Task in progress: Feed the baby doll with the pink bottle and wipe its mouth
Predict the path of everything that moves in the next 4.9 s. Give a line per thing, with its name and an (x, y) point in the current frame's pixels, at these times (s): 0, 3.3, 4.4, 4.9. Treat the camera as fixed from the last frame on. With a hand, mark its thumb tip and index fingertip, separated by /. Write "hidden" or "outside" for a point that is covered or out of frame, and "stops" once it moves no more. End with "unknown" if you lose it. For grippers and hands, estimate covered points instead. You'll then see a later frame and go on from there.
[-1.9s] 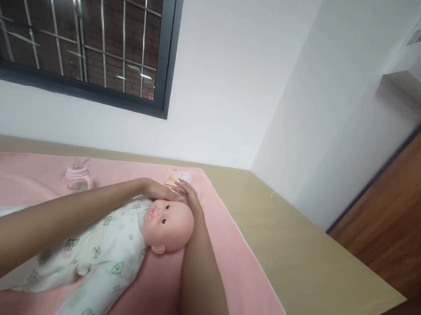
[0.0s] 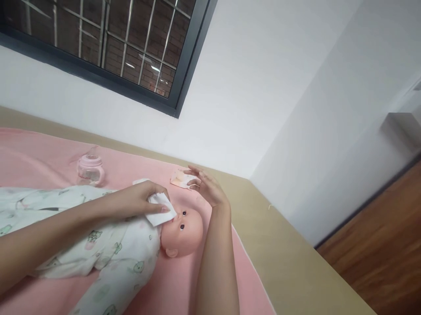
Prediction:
right hand: (198, 174)/(189, 169) (190, 193)/(187, 191) (188, 193)/(186, 191) unknown

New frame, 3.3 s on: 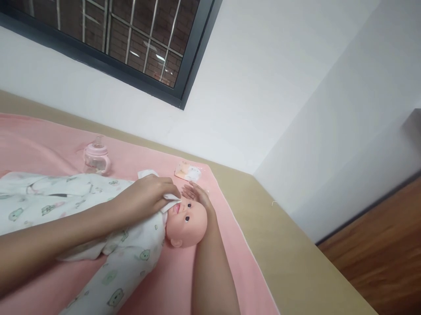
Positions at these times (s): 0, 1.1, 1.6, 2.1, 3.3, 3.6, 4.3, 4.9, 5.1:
folded white wipe: (170, 201) (168, 202) (170, 201) (173, 207) (167, 204) (168, 200) (171, 207) stops
left hand: (169, 197)/(178, 202) (169, 202)/(172, 205) (173, 198)/(177, 202) (171, 202)/(180, 208) (167, 204)/(171, 208) (169, 199)/(172, 206) (173, 200)/(177, 209) stops

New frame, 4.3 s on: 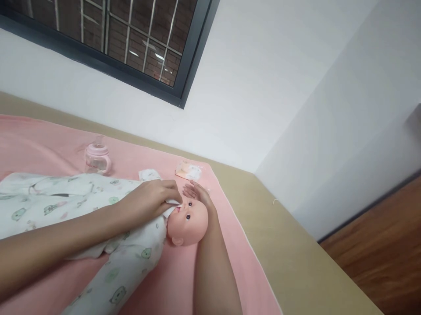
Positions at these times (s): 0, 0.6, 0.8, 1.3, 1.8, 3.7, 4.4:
pink baby bottle: (97, 157) (97, 157) (97, 157) (97, 157) (97, 157) (97, 147) (140, 162)
folded white wipe: (172, 206) (173, 210) (173, 208) (166, 187) (165, 182) (182, 188) hidden
clear bottle cap: (207, 188) (207, 188) (207, 188) hidden hidden (212, 176) (161, 143)
left hand: (173, 199)/(178, 208) (171, 203)/(179, 209) (170, 200)/(179, 207) (170, 181)/(176, 177) (168, 170)/(170, 163) (114, 152)/(106, 141) (150, 176)/(157, 137)
right hand: (194, 185)/(191, 183) (193, 185)/(191, 183) (194, 185)/(191, 183) (199, 178)/(194, 178) (183, 179)/(175, 182) (205, 178)/(214, 170) (149, 160)/(163, 129)

